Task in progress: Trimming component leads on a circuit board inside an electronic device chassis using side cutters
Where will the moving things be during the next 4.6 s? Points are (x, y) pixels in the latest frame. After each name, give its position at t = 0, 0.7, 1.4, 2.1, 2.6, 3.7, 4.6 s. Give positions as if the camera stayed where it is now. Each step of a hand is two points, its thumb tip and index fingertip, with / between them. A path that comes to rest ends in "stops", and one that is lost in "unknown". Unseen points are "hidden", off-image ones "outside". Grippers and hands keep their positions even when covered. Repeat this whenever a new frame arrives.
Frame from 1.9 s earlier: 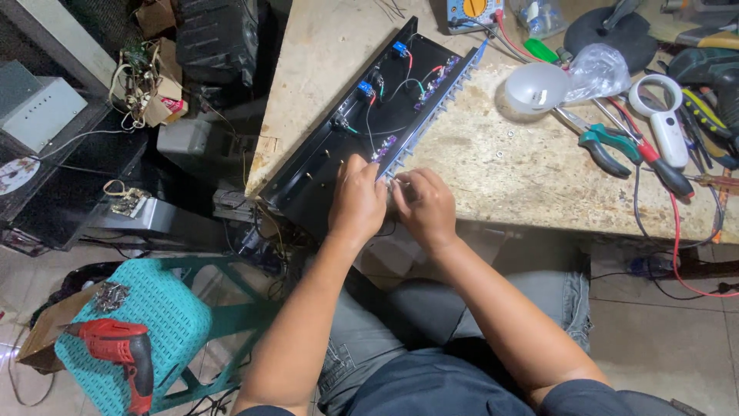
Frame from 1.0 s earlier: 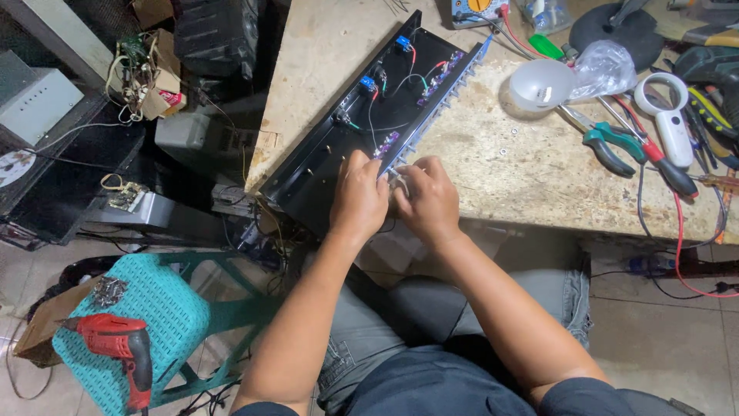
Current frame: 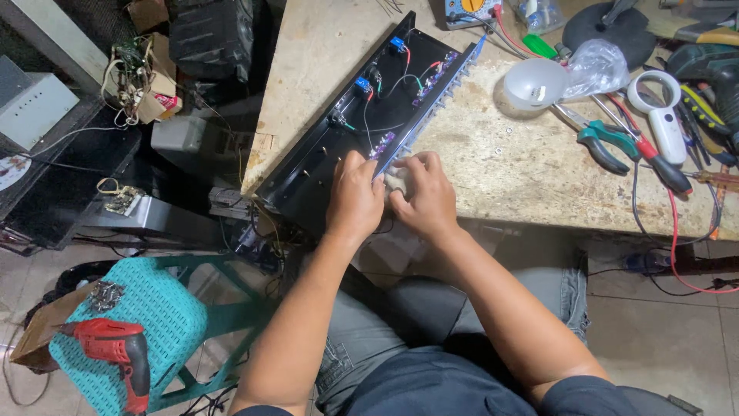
left hand: (380, 182)/(376, 168) (379, 180)/(376, 168) (379, 181)/(375, 169) (379, 181)/(376, 169) (378, 181)/(374, 166) (390, 169)/(382, 161) (389, 169)/(384, 160)
right hand: (395, 194)/(394, 166) (387, 176)/(394, 172) (393, 189)/(394, 171) (389, 184)/(393, 170) (457, 166)/(459, 156) (470, 153)/(472, 149) (402, 169)/(407, 167)

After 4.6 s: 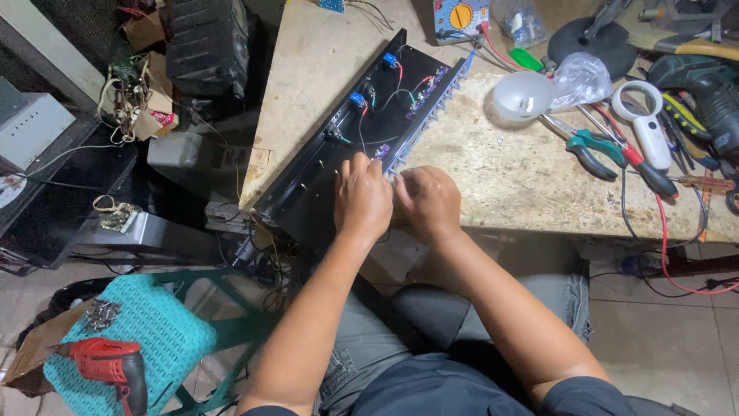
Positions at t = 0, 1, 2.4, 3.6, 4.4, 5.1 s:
right hand: (397, 180)/(403, 178) (397, 189)/(398, 173) (391, 179)/(395, 171) (397, 191)/(399, 172) (401, 191)/(401, 177) (500, 145)/(504, 141)

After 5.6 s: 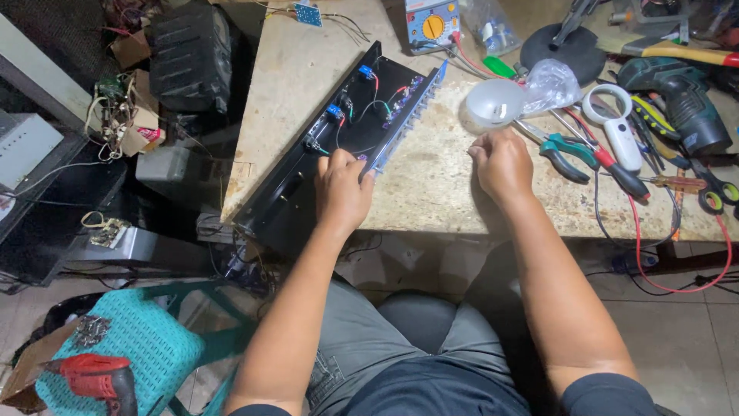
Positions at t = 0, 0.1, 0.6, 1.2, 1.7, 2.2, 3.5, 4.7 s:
right hand: (472, 149)/(477, 147) (451, 155)/(453, 154) (381, 175)/(383, 168) (376, 178)/(378, 168) (377, 178)/(381, 170) (380, 181)/(383, 172) (385, 187)/(384, 171) (384, 189)/(382, 169)

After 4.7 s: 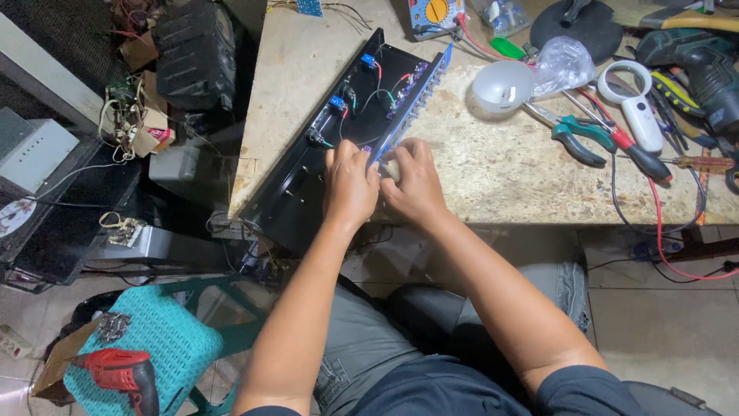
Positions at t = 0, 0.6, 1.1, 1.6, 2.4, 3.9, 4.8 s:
teal-handled needle-nose pliers: (567, 128) (567, 128) (567, 128) (567, 128) (583, 138) (406, 236) (396, 235)
left hand: (375, 168)/(367, 163) (375, 168)/(368, 162) (377, 168)/(370, 161) (378, 167)/(371, 159) (374, 166)/(367, 155) (337, 220)/(334, 205) (338, 222)/(332, 207)
right hand: (389, 180)/(387, 160) (388, 181)/(386, 160) (390, 178)/(389, 162) (413, 175)/(412, 150) (579, 149)/(604, 142) (398, 257)/(421, 261) (387, 258)/(409, 254)

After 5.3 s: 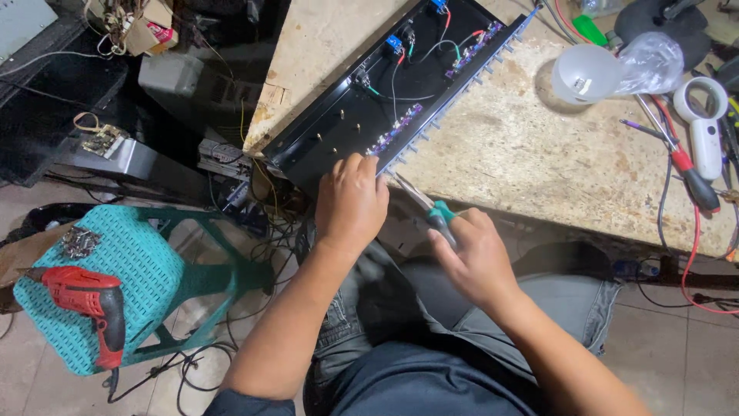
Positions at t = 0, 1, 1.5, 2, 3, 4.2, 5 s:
teal-handled needle-nose pliers: (439, 214) (429, 214) (434, 210) (423, 217) (431, 210) stops
right hand: (429, 236)/(453, 243) (424, 233)/(447, 244) (426, 232)/(447, 238) (429, 218)/(419, 242) (420, 233)/(446, 242) stops

